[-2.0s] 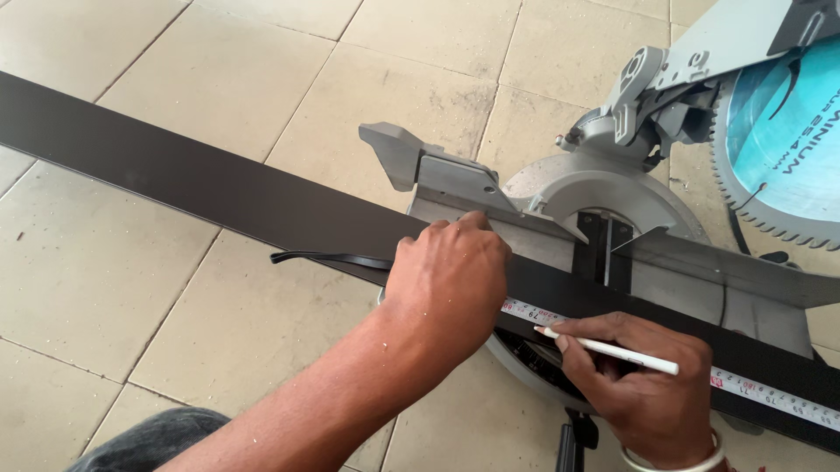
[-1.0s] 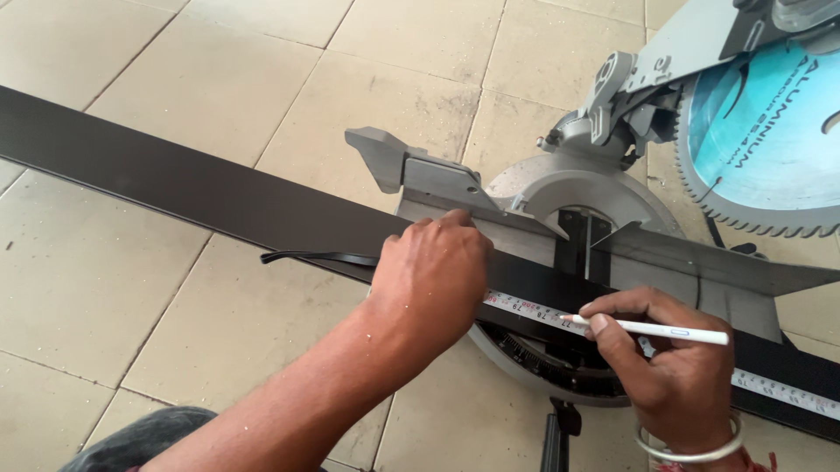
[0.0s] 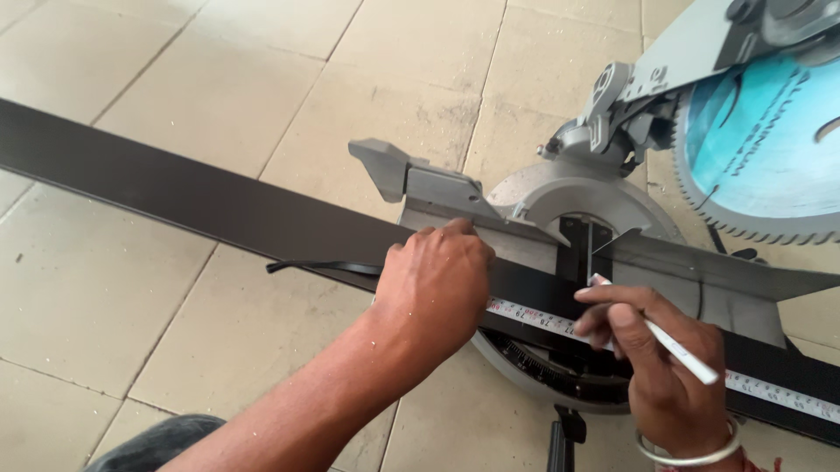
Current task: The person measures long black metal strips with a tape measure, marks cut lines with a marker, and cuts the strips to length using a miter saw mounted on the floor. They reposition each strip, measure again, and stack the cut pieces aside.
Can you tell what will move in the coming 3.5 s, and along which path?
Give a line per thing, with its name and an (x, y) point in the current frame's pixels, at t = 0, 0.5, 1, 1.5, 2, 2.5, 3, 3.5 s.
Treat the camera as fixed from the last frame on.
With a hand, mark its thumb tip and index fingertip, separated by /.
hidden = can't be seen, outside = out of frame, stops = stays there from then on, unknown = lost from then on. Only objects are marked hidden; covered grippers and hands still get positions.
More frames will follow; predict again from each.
long black metal strip: (514, 286) (525, 292) (539, 311) stops
blue tape measure: (427, 295) (429, 284) (439, 325) (467, 375) (457, 384) (452, 387) (418, 337) (622, 450)
white marking pencil: (656, 332) (654, 350) outside outside outside outside outside outside
left hand: (466, 288)/(473, 284) (480, 293)/(478, 274) (503, 348)/(492, 328) (533, 405)/(506, 384) (517, 413)/(495, 411) (510, 413)/(483, 413) (477, 360)/(466, 349) (660, 410)/(655, 411)
right hand: (607, 306)/(583, 307) (614, 348)/(631, 329) (797, 468)/(817, 457) outside outside outside outside/(688, 462) outside/(648, 389)

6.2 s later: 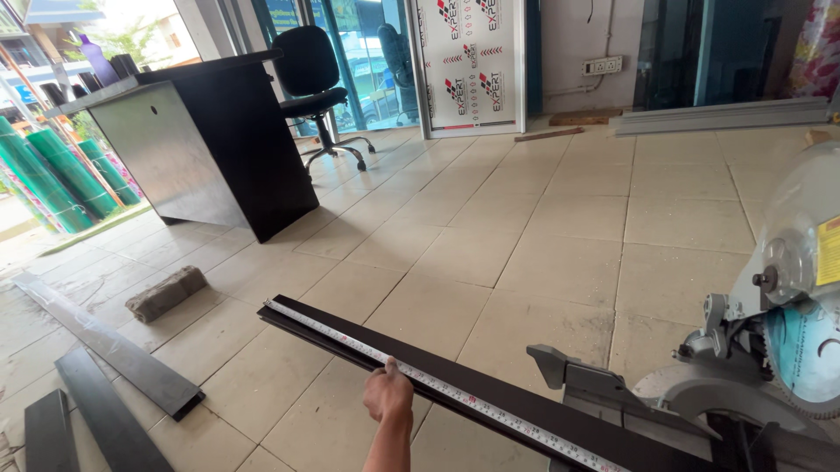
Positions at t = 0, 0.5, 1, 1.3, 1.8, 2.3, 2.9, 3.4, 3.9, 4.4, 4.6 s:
long black metal strip: (643, 448) (643, 448) (643, 448) (643, 448) (643, 448) (643, 448) (643, 448) outside outside outside outside
left hand: (390, 352)/(395, 368) (390, 353)/(390, 373) (388, 371)/(387, 383) (387, 374)/(387, 387) (389, 371)/(390, 389) (400, 339)/(404, 352) outside outside/(624, 425) outside/(543, 385) outside/(514, 403) outside/(525, 407)

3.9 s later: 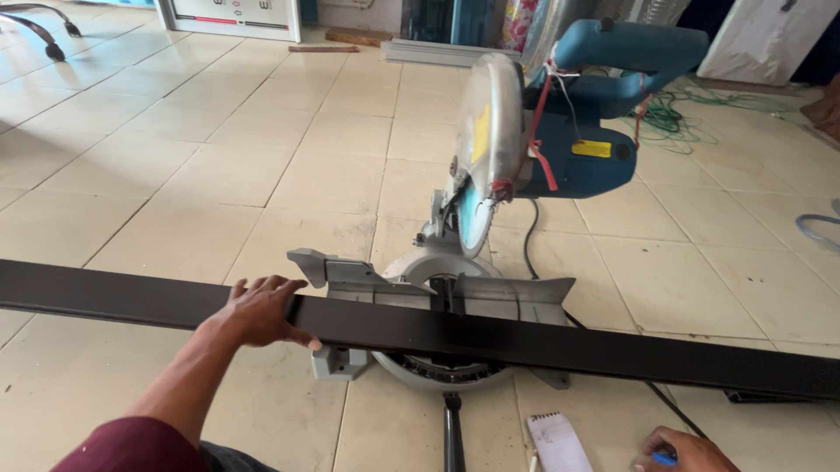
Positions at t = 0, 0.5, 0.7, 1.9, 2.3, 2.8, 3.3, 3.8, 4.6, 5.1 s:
long black metal strip: (433, 333) (426, 331) (427, 328) (427, 305) stops
left hand: (317, 352)/(304, 281) (310, 360)/(279, 304) (323, 359)/(289, 304) (347, 327)/(294, 279) (313, 333)/(296, 277) (311, 331)/(297, 278) (320, 329)/(299, 278) stops
right hand: (630, 464)/(641, 450) (601, 393)/(620, 343) (577, 377)/(582, 331) (521, 335)/(582, 282) (521, 337)/(586, 280) (526, 340)/(575, 298) (534, 341)/(575, 299) stops

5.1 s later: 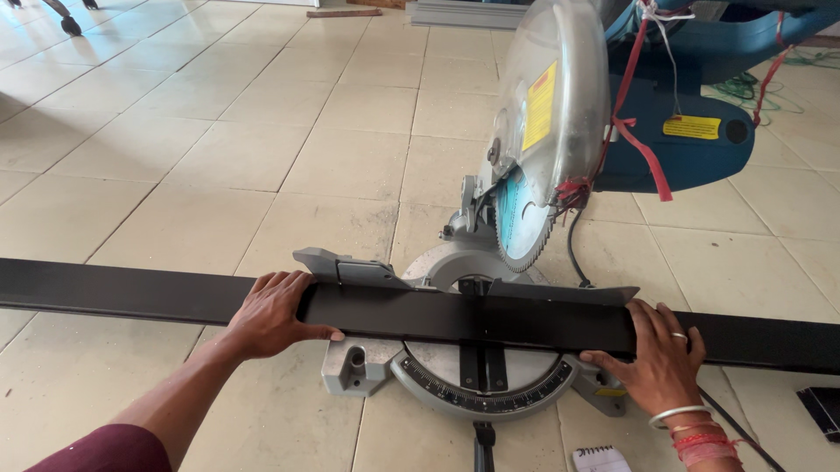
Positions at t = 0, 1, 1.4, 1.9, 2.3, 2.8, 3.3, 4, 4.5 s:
long black metal strip: (462, 317) (464, 318) (458, 316) (485, 320) (480, 318) (484, 319) (487, 321) (494, 322) (500, 322)
blue and silver miter saw: (580, 152) (580, 152) (587, 210) (570, 259) (557, 255) (559, 260) stops
left hand: (340, 338)/(310, 276) (341, 334)/(314, 272) (337, 333)/(311, 273) (326, 334)/(301, 273) (324, 332)/(299, 267) (322, 331)/(287, 268) (322, 330)/(290, 267) (324, 331)/(302, 264) (341, 339)/(344, 286)
right hand: (584, 357)/(635, 306) outside (734, 87)/(774, 109) (745, 271)/(713, 245) (725, 282)/(720, 263) (729, 311)/(726, 269) (727, 318)/(726, 272) (727, 324)/(728, 273) (728, 325)/(729, 270)

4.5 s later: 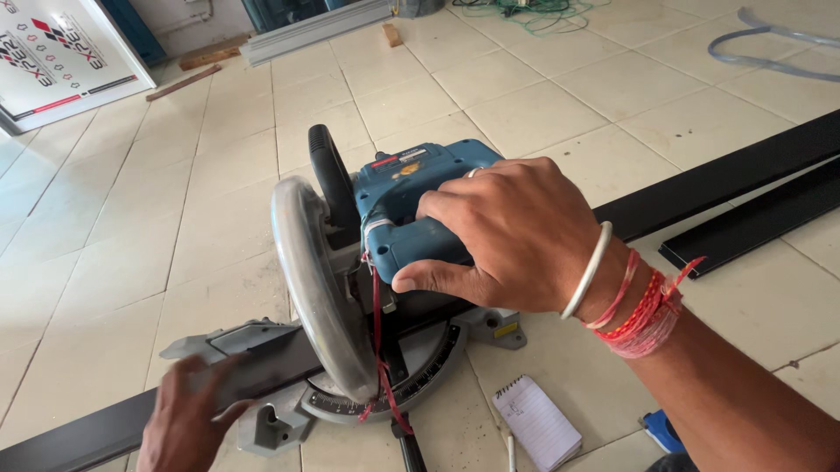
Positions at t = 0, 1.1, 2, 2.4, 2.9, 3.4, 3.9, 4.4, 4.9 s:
long black metal strip: (400, 316) (399, 313) (401, 316) (375, 329) (372, 332) (374, 330) (397, 319) stops
blue and silver miter saw: (367, 260) (356, 230) (354, 228) (352, 235) (351, 237) (353, 249) (369, 276) stops
left hand: (254, 406)/(237, 358) (285, 390)/(286, 345) stops
right hand: (398, 289)/(444, 223) (375, 227)/(451, 202) (371, 188)/(435, 181) (373, 189)/(443, 175) (376, 176)/(451, 164) (376, 220)/(458, 197) (402, 271)/(484, 230) (403, 283)/(475, 245) (403, 289)/(477, 245)

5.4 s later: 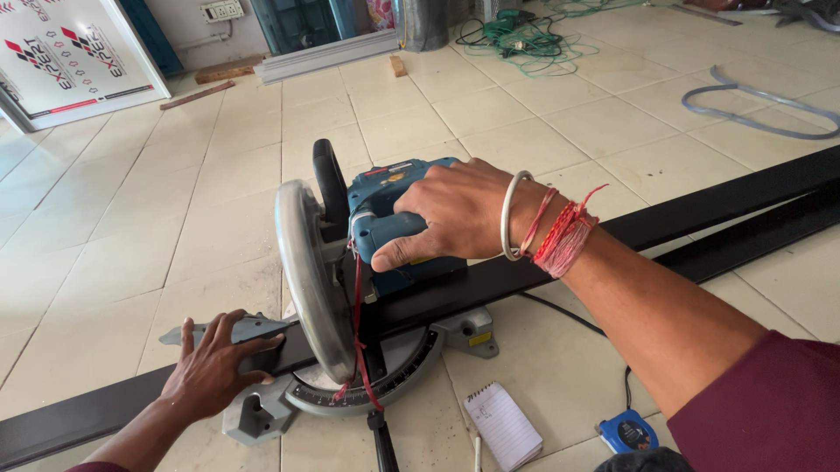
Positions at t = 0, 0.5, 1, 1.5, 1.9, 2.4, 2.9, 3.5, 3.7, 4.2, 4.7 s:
blue and silver miter saw: (352, 262) (352, 259) (354, 258) (353, 258) (353, 258) (353, 257) (353, 260) (359, 276) (357, 279) (362, 294) (345, 268)
right hand: (375, 268)/(443, 243) (376, 272)/(442, 244) (376, 272)/(441, 245) (374, 273)/(442, 246) (374, 273)/(439, 247) (374, 275)/(434, 246) (377, 283)/(431, 254) (385, 317)/(427, 265) (387, 316)/(425, 264) (392, 351)/(431, 296) (379, 274)/(420, 226)

